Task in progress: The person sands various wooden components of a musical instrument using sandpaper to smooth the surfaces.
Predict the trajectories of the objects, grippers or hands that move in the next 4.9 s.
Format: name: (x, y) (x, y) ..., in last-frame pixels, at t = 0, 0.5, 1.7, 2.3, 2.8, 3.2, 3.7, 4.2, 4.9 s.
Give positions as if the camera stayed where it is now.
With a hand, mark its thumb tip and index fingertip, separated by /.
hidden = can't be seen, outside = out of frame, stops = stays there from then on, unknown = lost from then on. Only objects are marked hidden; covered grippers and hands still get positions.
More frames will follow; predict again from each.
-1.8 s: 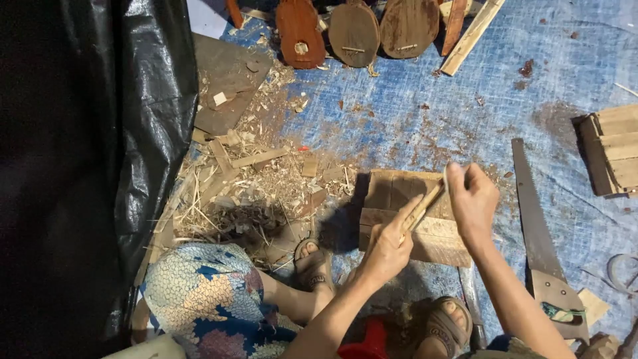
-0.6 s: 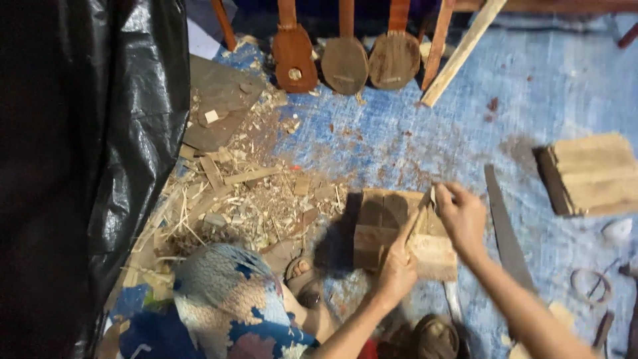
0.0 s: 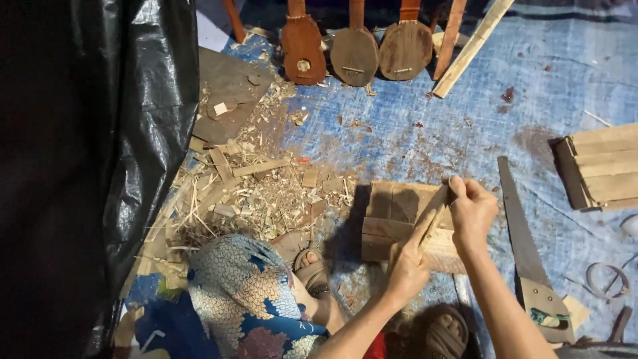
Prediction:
oval wooden soundboard with braces: (432, 214) (430, 223) (434, 226) (428, 232) (438, 231) (422, 243) (422, 238) (427, 229) (434, 225)
small piece of dark red sandpaper: (451, 189) (445, 190) (448, 190) (447, 196) (455, 197) (433, 207) (435, 201) (442, 195) (453, 191)
left hand: (419, 258)/(432, 211) (420, 259)/(431, 210) (418, 267)/(433, 225) (415, 267)/(428, 226) (414, 270)/(432, 231) (410, 270)/(418, 229) (409, 268)/(419, 226) (413, 256)/(423, 217) (421, 259)/(429, 217)
right hand: (456, 180)/(445, 184) (450, 184)/(445, 184) (454, 184)/(447, 183) (450, 188)/(445, 191) (459, 188)/(448, 200) (439, 193)/(431, 212) (437, 190)/(433, 209) (448, 184)/(438, 192) (455, 178)/(446, 183)

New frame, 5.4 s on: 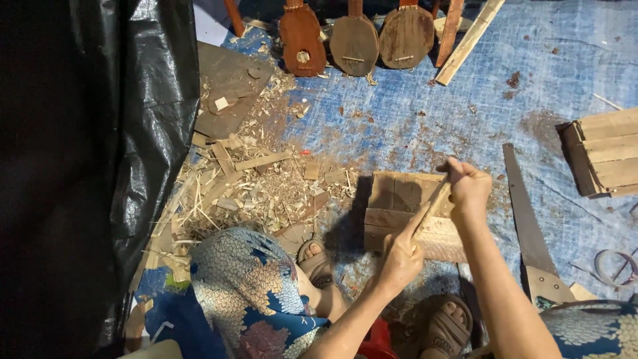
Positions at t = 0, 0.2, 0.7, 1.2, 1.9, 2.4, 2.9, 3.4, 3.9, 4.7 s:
oval wooden soundboard with braces: (431, 207) (423, 212) (420, 218) (428, 212) (430, 213) (429, 212) (418, 205) (414, 211) (418, 208) (425, 205)
small piece of dark red sandpaper: (449, 170) (436, 178) (503, 161) (551, 156) (551, 159) (533, 161) (447, 174) (434, 178) (442, 174) (448, 172)
left hand: (417, 244)/(430, 203) (412, 240)/(421, 201) (389, 236)/(396, 213) (374, 233)/(380, 212) (377, 230)/(382, 213) (386, 230)/(385, 232) (405, 231)/(414, 206) (409, 233)/(416, 206) (409, 232)/(418, 205) (413, 236)/(425, 206)
right hand: (452, 157)/(442, 167) (438, 163)/(430, 172) (498, 149)/(485, 153) (543, 144)/(538, 152) (543, 145)/(538, 154) (545, 141)/(535, 160) (448, 155)/(449, 178) (437, 161)/(440, 170) (446, 162)/(449, 172) (451, 158)/(453, 169)

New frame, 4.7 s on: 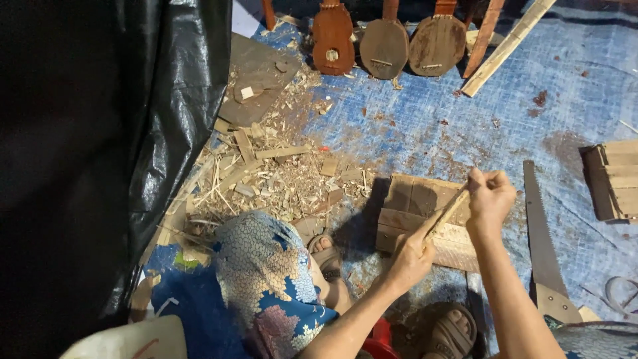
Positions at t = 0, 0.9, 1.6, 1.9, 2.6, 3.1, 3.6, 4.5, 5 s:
small piece of dark red sandpaper: (471, 182) (456, 187) (461, 186) (472, 182) (476, 183) (465, 182) (469, 181) (461, 187) (471, 183)
right hand: (475, 168)/(476, 179) (460, 172)/(462, 184) (464, 173)/(470, 187) (471, 172)/(476, 182) (474, 172)/(476, 181) (467, 170)/(471, 177) (476, 173)/(478, 182) (467, 175)/(464, 175) (474, 181)/(470, 179)

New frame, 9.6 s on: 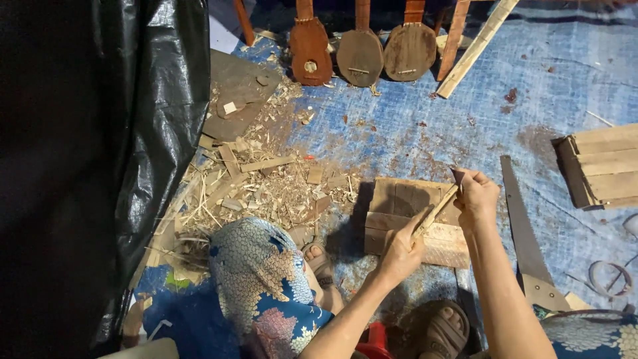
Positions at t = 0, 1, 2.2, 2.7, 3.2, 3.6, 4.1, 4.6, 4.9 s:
oval wooden soundboard with braces: (437, 210) (435, 208) (447, 230) (439, 223) (442, 230) (435, 230) (435, 226) (436, 221) (435, 215)
small piece of dark red sandpaper: (458, 177) (455, 178) (457, 197) (459, 194) (464, 195) (447, 197) (449, 196) (438, 210) (429, 210)
left hand: (419, 238)/(432, 210) (426, 234)/(434, 204) (434, 254)/(443, 223) (428, 246)/(431, 214) (429, 256)/(436, 222) (426, 250)/(431, 219) (423, 249)/(429, 217) (423, 242)/(429, 218) (418, 237)/(429, 227)
right hand: (458, 172)/(459, 175) (455, 170)/(456, 177) (464, 192)/(459, 196) (468, 189)/(466, 192) (467, 191)/(475, 191) (445, 195)/(450, 196) (448, 216)/(446, 188) (450, 225)/(440, 200) (449, 216)/(435, 201)

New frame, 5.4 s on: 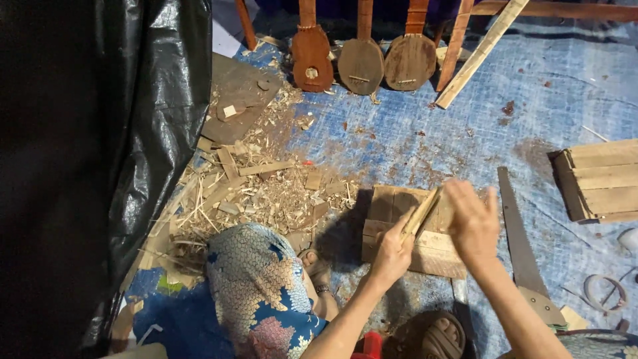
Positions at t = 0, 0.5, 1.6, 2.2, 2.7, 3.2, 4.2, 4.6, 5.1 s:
oval wooden soundboard with braces: (423, 212) (430, 227) (429, 222) (428, 225) (434, 222) (428, 222) (433, 233) (431, 234) (435, 240)
small piece of dark red sandpaper: (446, 191) (479, 190) (442, 194) (437, 197) (452, 185) (435, 201) (436, 214) (431, 220) (442, 213)
left hand: (414, 238)/(420, 211) (413, 236)/(416, 209) (422, 240)/(426, 208) (425, 243)/(430, 211) (425, 242)/(432, 217) (422, 237)/(425, 210) (423, 251)/(429, 222) (424, 253)/(433, 231) (429, 258)/(436, 224)
right hand: (464, 202)/(447, 181) (487, 203)/(476, 186) (453, 210)/(440, 187) (451, 214)/(434, 189) (463, 205)/(451, 181) (451, 222)/(435, 192) (444, 228)/(437, 205) (433, 230)/(433, 212) (451, 232)/(444, 205)

